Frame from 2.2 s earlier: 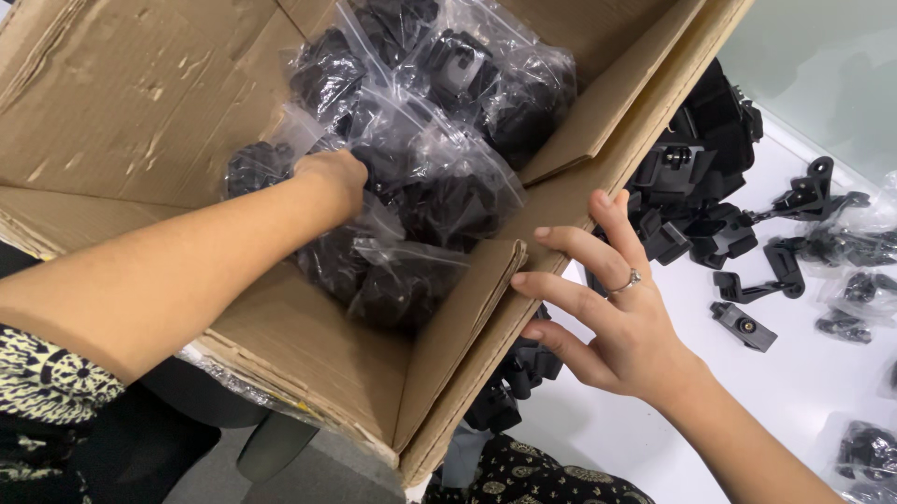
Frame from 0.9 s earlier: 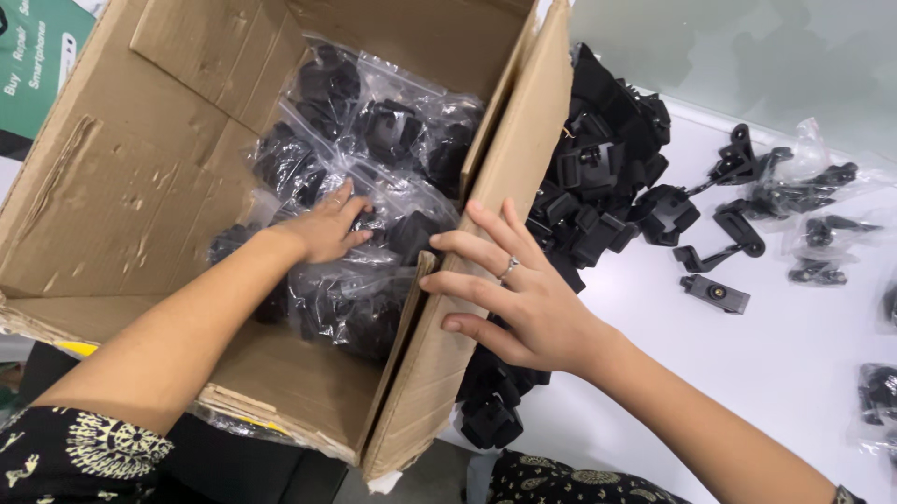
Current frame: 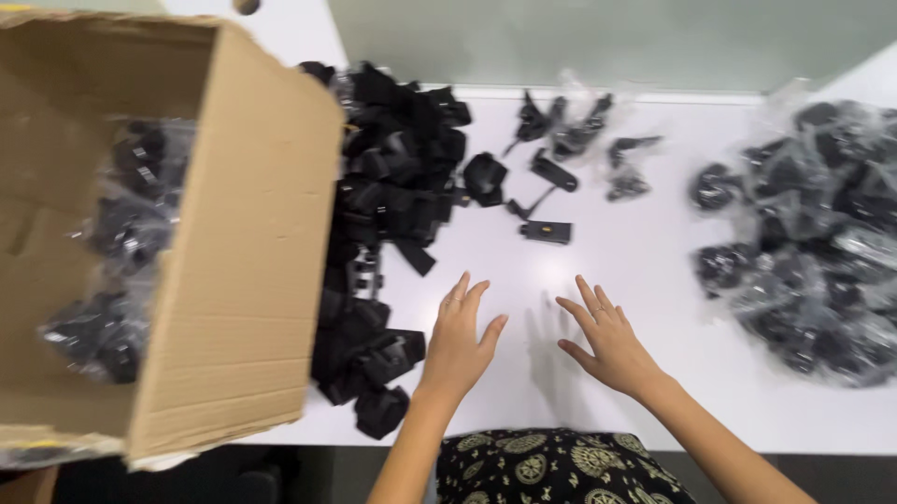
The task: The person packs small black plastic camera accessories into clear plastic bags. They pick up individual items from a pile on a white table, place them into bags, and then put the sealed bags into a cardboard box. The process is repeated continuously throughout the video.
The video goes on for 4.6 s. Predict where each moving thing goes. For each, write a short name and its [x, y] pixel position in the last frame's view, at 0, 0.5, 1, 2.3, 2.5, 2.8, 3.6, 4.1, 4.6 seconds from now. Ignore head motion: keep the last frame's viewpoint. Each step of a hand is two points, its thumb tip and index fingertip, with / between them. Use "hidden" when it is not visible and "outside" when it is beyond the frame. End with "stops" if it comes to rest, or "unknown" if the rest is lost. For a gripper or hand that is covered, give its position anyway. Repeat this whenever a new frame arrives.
clear zip bag with black camera mount: [722, 267] [722, 267] [723, 259] [555, 321] [556, 324] [550, 319] [564, 324] [564, 322] [580, 321]
left hand: [506, 319]/[486, 283] [568, 371]/[534, 294] [572, 372]/[538, 294] [572, 322]/[560, 323] [570, 322]/[562, 323] [563, 322]/[561, 322] [554, 331]/[544, 332] [554, 329]/[546, 333] [514, 309]/[526, 319]
right hand: [559, 345]/[556, 298] [707, 364]/[730, 327] [725, 300]/[732, 288] [582, 338]/[594, 284] [576, 340]/[593, 300] [574, 335]/[569, 325] [604, 315]/[608, 315] [586, 334]/[592, 303] [606, 310]/[599, 301]

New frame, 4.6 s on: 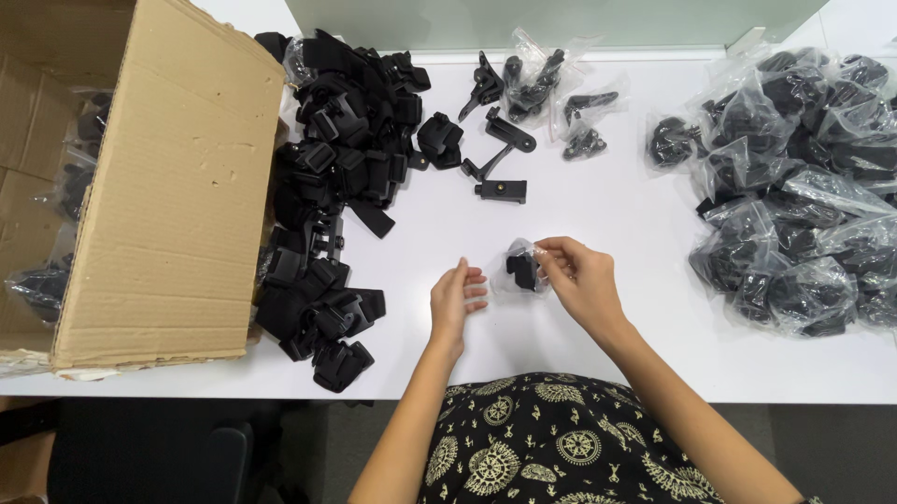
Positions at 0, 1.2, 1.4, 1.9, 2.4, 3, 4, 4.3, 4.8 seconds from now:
clear zip bag with black camera mount: [523, 269] [466, 303] [471, 304] [476, 284] [493, 288] [486, 291] [489, 290] [495, 293] [500, 289]
left hand: [465, 262]/[480, 274] [434, 279]/[464, 280] [429, 286]/[472, 283] [428, 281]/[460, 278] [465, 275]/[453, 249] [446, 277]/[437, 247] [454, 276]/[442, 259] [477, 284]/[465, 264] [465, 289]/[462, 280]
right hand: [541, 255]/[537, 248] [497, 348]/[480, 284] [499, 330]/[486, 277] [512, 298]/[505, 257] [524, 291]/[511, 261] [519, 295]/[497, 284] [521, 296]/[530, 290] [529, 291]/[528, 285] [543, 277]/[560, 260]

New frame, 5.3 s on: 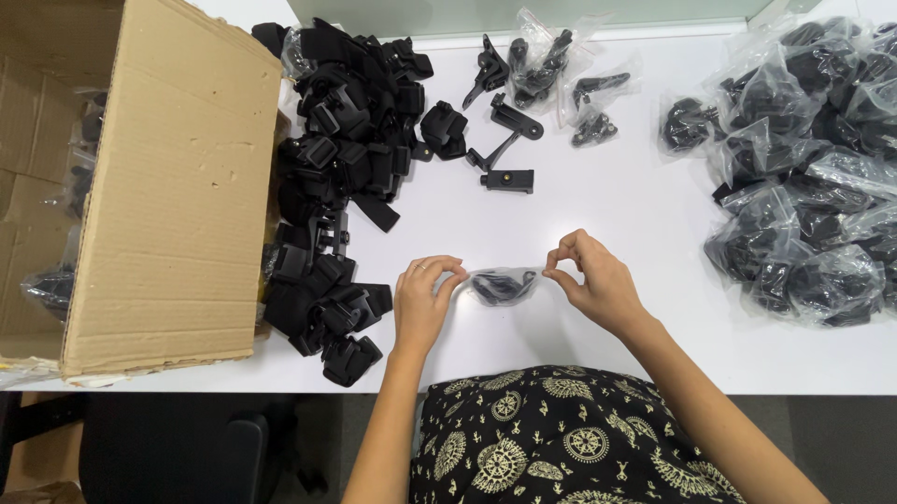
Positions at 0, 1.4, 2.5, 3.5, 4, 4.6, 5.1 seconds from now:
left hand: [464, 276]/[460, 276] [474, 280]/[468, 278] [478, 278]/[474, 276] [486, 280]/[486, 278] [492, 283]/[488, 283] [501, 290]/[494, 287] [502, 290]/[497, 287]
right hand: [547, 274]/[564, 256] [535, 278]/[542, 277] [529, 288]/[533, 282] [524, 288]/[528, 282] [522, 291]/[520, 280] [517, 295]/[519, 288] [514, 293]/[517, 288]

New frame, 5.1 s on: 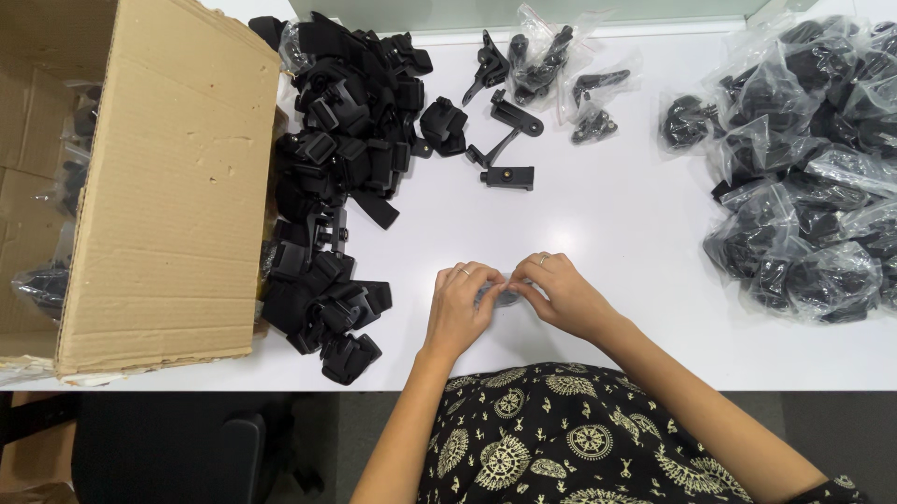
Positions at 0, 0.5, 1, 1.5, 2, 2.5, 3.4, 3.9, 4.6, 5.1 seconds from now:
clear zip bag with black camera mount: [506, 290] [505, 289] [505, 289] [494, 294] [388, 251] outside [103, 116] [99, 125] [34, 126] [34, 126]
left hand: [501, 287]/[497, 284] [499, 284]/[493, 284] [498, 286]/[482, 289] [482, 290]/[449, 297] [406, 297]/[335, 235] outside [120, 107]/[66, 71] [128, 132]/[104, 100] [193, 207]/[206, 161] [500, 266]/[479, 227]
right hand: [514, 290]/[517, 285] [514, 289]/[518, 283] [518, 285]/[539, 278] [502, 292]/[533, 287] [415, 205]/[421, 235] [84, 161]/[72, 114] [138, 176]/[122, 148] [122, 174]/[102, 145] [350, 277]/[331, 224] [583, 306]/[594, 261]

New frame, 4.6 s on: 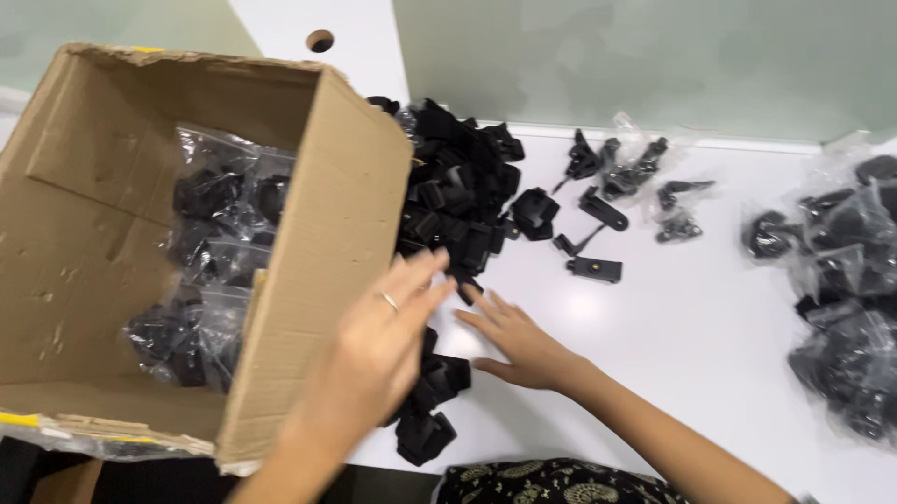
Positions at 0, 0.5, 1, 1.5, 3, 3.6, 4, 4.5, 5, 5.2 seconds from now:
clear zip bag with black camera mount: outside outside outside outside [628, 376] [626, 385] [644, 396] [627, 387] stops
left hand: [413, 320]/[441, 283] [608, 362]/[585, 319] [625, 396]/[593, 319] [628, 391]/[594, 314] [586, 360]/[586, 348] [587, 364]/[586, 353] [605, 384]/[601, 373] [599, 385]/[595, 371] [615, 400]/[607, 385] [615, 399]/[611, 385]
right hand: [474, 366]/[459, 310] [683, 409]/[694, 362] [854, 406]/outside [865, 426]/outside [655, 380]/[650, 364] [649, 373]/[628, 363] [669, 360]/[651, 354] [624, 393]/[616, 376] [625, 392]/[619, 380] [629, 391]/[624, 378]

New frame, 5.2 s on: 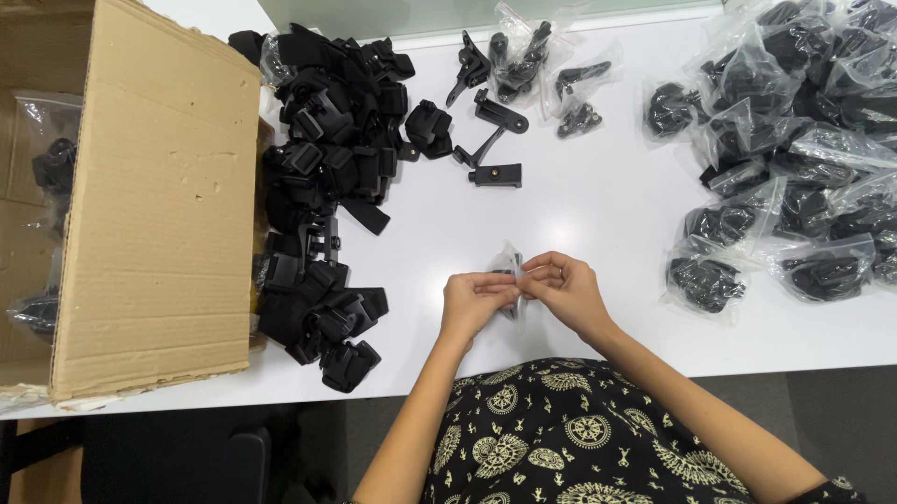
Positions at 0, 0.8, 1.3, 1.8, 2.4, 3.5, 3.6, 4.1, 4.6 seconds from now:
left hand: [515, 292]/[513, 280] [516, 293]/[514, 281] [513, 290]/[511, 279] [505, 284]/[499, 278] [502, 288]/[511, 276] [494, 281]/[496, 258] [498, 284]/[502, 261] [500, 287]/[510, 264] [506, 284]/[501, 280]
right hand: [524, 281]/[523, 272] [525, 292]/[526, 276] [526, 289]/[528, 274] [529, 282]/[537, 278] [537, 279]/[527, 277] [550, 267]/[534, 255] [549, 273]/[531, 257] [515, 300]/[525, 270] [538, 282]/[521, 274]

